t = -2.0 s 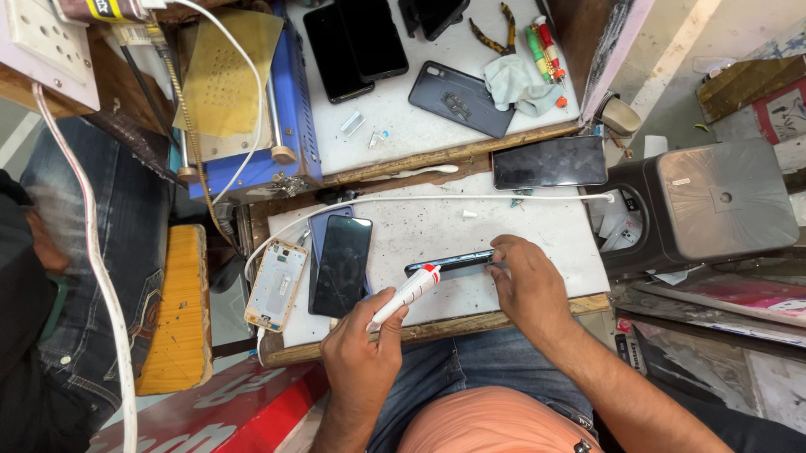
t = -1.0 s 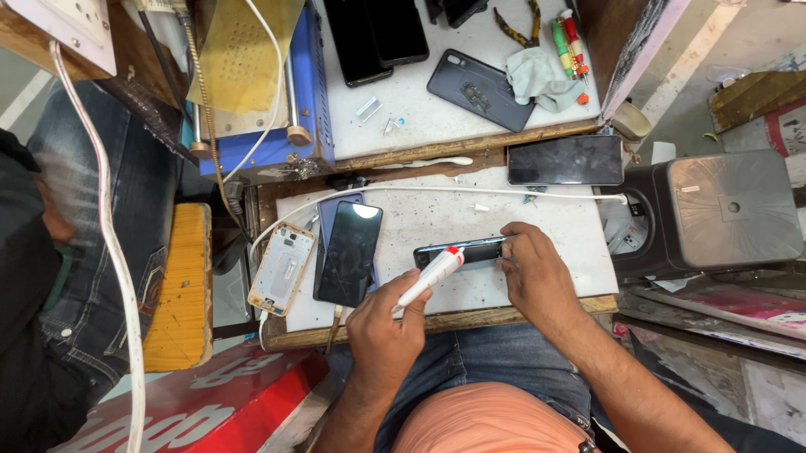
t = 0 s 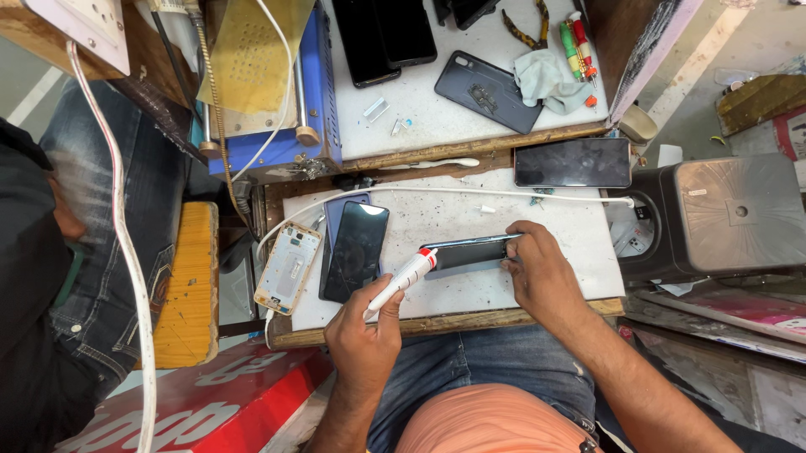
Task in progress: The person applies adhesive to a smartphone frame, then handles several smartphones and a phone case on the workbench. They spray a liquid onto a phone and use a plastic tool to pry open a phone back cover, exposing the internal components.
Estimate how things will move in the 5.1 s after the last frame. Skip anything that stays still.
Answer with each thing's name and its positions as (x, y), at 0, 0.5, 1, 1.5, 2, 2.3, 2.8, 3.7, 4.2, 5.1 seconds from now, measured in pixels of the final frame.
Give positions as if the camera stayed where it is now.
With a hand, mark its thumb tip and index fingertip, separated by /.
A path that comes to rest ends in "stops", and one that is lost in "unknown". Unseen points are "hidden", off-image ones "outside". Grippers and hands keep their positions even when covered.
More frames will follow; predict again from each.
white glue tube with red collar: (404, 277) (392, 283) (395, 289) (394, 295) (399, 300) (404, 298) (393, 286) (427, 237) (469, 216) (483, 243)
light blue phone back cover: hidden hidden (473, 275) (475, 277) (479, 282) (479, 283) (476, 283) (470, 287) (469, 293) (483, 290)
left hand: (400, 292)/(385, 279) (388, 296)/(374, 284) (390, 299)/(379, 288) (389, 302)/(379, 292) (393, 309)/(382, 298) (398, 308)/(387, 297) (387, 295)/(377, 286) (425, 243)/(413, 227) (473, 217)/(462, 205) (489, 242)/(481, 231)
right hand: (509, 264)/(515, 252) (516, 265)/(515, 253) (514, 270)/(517, 257) (518, 273)/(521, 270) (525, 277)/(522, 276) (529, 282)/(523, 278) (523, 277)/(521, 276) (517, 294)/(513, 290) (522, 304)/(509, 299) (522, 311)/(518, 306)

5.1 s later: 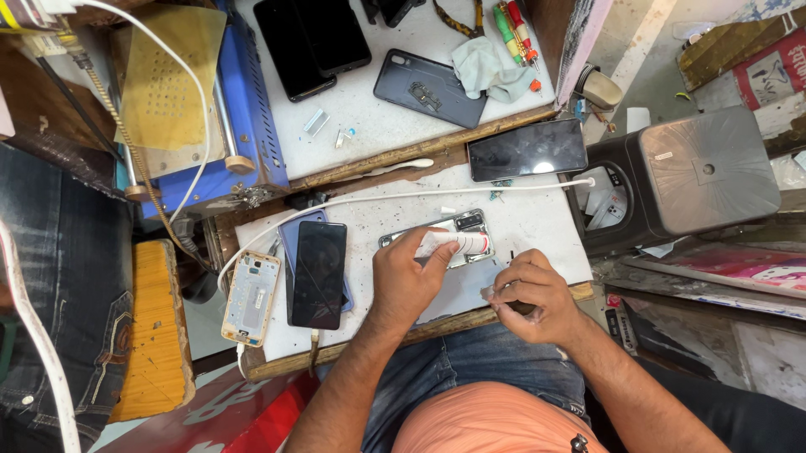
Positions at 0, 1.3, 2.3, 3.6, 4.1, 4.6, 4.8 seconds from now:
white glue tube with red collar: (451, 243) (404, 281) (350, 294) (370, 138) stops
blue-edged smartphone: (436, 239) (436, 239) (436, 239) (447, 243) (450, 242) (451, 262) (451, 263)
light blue phone back cover: (458, 289) (454, 290) (452, 289) (448, 242) (450, 241) (451, 258) (452, 259)
left hand: (456, 243)/(446, 233) (406, 281)/(396, 271) (351, 291)/(340, 283) (432, 277)/(424, 226) (445, 274)/(446, 235) (452, 277)/(437, 270) (453, 278)/(440, 272)
right hand: (501, 305)/(495, 301) (497, 300)/(491, 295) (499, 297)/(493, 291) (485, 231)/(480, 207) (480, 237)/(476, 211) (467, 261)/(463, 247) (459, 246)/(464, 241)

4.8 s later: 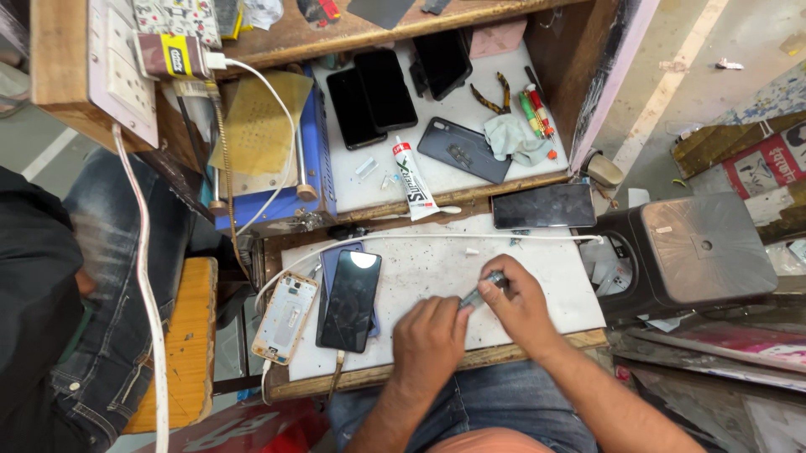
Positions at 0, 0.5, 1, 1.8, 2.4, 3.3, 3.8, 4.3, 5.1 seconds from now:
blue-edged smartphone: (472, 298) (491, 309) (481, 297) (444, 317) (374, 320) (387, 326) (434, 364) (393, 321) (426, 307)
pink rubber band: hidden hidden hidden hidden hidden (455, 145) (463, 326) (451, 294) (439, 297)
left hand: (473, 313)/(461, 306) (494, 309)/(478, 305) (475, 334)/(479, 319) (395, 331)/(401, 319) (359, 320)/(365, 299) (379, 333)/(389, 300) (423, 372)/(441, 341) (395, 333)/(386, 311) (416, 327)/(408, 311)
right hand: (479, 285)/(483, 281) (503, 281)/(494, 244) (476, 299)/(462, 277) (473, 318)/(466, 306) (494, 181)/(489, 175) (477, 140)/(464, 149) (457, 297)/(450, 321) (570, 202)/(516, 210) (492, 261)/(438, 265)

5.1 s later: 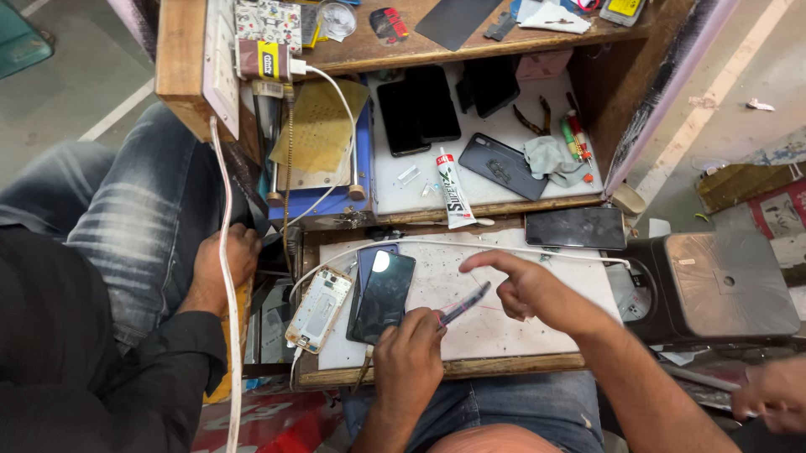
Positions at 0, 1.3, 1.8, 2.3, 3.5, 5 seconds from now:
blue-edged smartphone: (453, 312) (437, 337) (436, 335) (430, 332) (399, 322) (455, 327)
pink rubber band: hidden hidden hidden hidden (483, 316) (460, 308)
left hand: (441, 330)/(436, 314) (433, 343)/(435, 330) (432, 341)/(433, 327) (427, 338)/(428, 317) (411, 337)/(411, 311) (448, 337)/(450, 316)

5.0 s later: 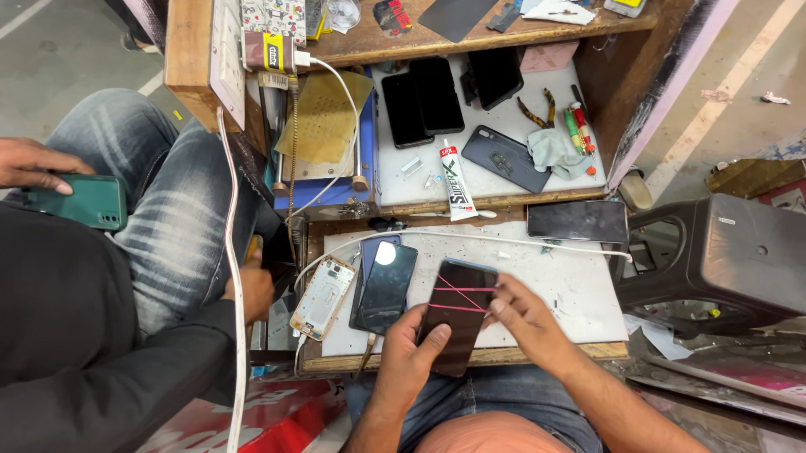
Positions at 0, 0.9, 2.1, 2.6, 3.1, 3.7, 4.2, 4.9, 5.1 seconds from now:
blue-edged smartphone: (456, 317) (470, 343) (429, 322) (434, 304) (477, 362) (449, 311) (455, 306) (429, 299) (439, 303)
pink rubber band: (461, 298) (491, 332) (441, 348) (440, 340) (451, 391) hidden hidden (438, 333) (446, 337)
pink rubber band: hidden hidden hidden hidden (500, 302) (483, 306) (479, 291) (426, 276) (435, 280)
left hand: (448, 326)/(450, 306) (446, 325)/(435, 292) (429, 329)/(417, 294) (425, 311)/(433, 284) (454, 364)/(463, 344) (442, 326)/(437, 310) (442, 322)/(435, 307) (424, 305)/(429, 285) (432, 309)/(434, 283)
right hand: (491, 301)/(478, 275) (489, 317)/(483, 316) outside (467, 260)/(461, 265) (520, 296)/(495, 309) (508, 307)/(481, 274) (539, 253)/(491, 252) (463, 315)/(448, 293) (473, 304)/(459, 271)

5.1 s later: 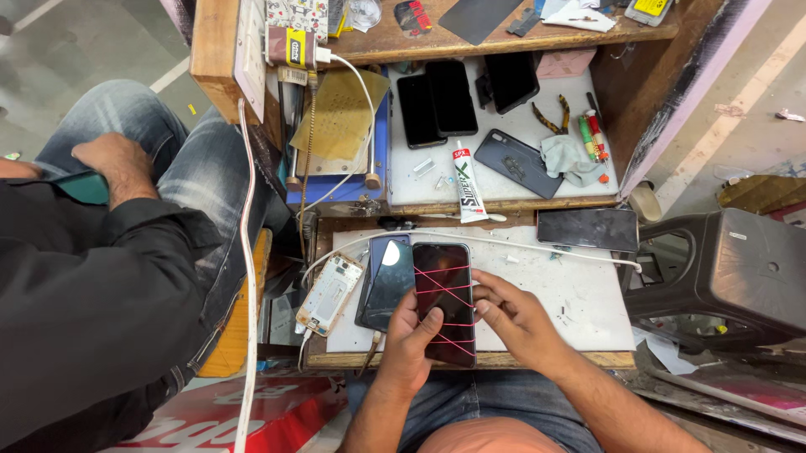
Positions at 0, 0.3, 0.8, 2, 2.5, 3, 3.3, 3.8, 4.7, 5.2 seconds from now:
blue-edged smartphone: (445, 305) (449, 310) (454, 313) (467, 300) (462, 304) (287, 288) (281, 282) (267, 274) (192, 212) (192, 212)
light blue phone back cover: hidden hidden hidden hidden hidden (287, 288) (281, 282) (267, 275) hidden hidden
pink rubber band: (451, 338) (452, 346) (457, 347) hidden hidden (295, 305) (294, 317) (280, 295) (221, 230) (221, 230)
pink rubber band: (442, 281) (448, 285) (453, 287) (475, 289) (363, 277) (275, 268) (275, 267) (264, 260) (169, 199) (169, 199)
left hand: (438, 309)/(440, 285) (441, 312)/(444, 279) (448, 312)/(457, 281) (468, 323)/(453, 303) (459, 327)/(446, 294) (285, 293)/(298, 262) (283, 278)/(313, 243) (249, 272)/(278, 239) (360, 322)/(336, 297) (413, 319)/(384, 274)
right hand: (479, 307)/(467, 273) (480, 314)/(477, 273) (484, 323)/(482, 315) (480, 289)/(482, 256) (491, 288)/(486, 263) (505, 408)/(485, 404) (495, 376)/(486, 363) (508, 337)/(514, 306) (508, 340)/(515, 308) (497, 388)/(492, 368)

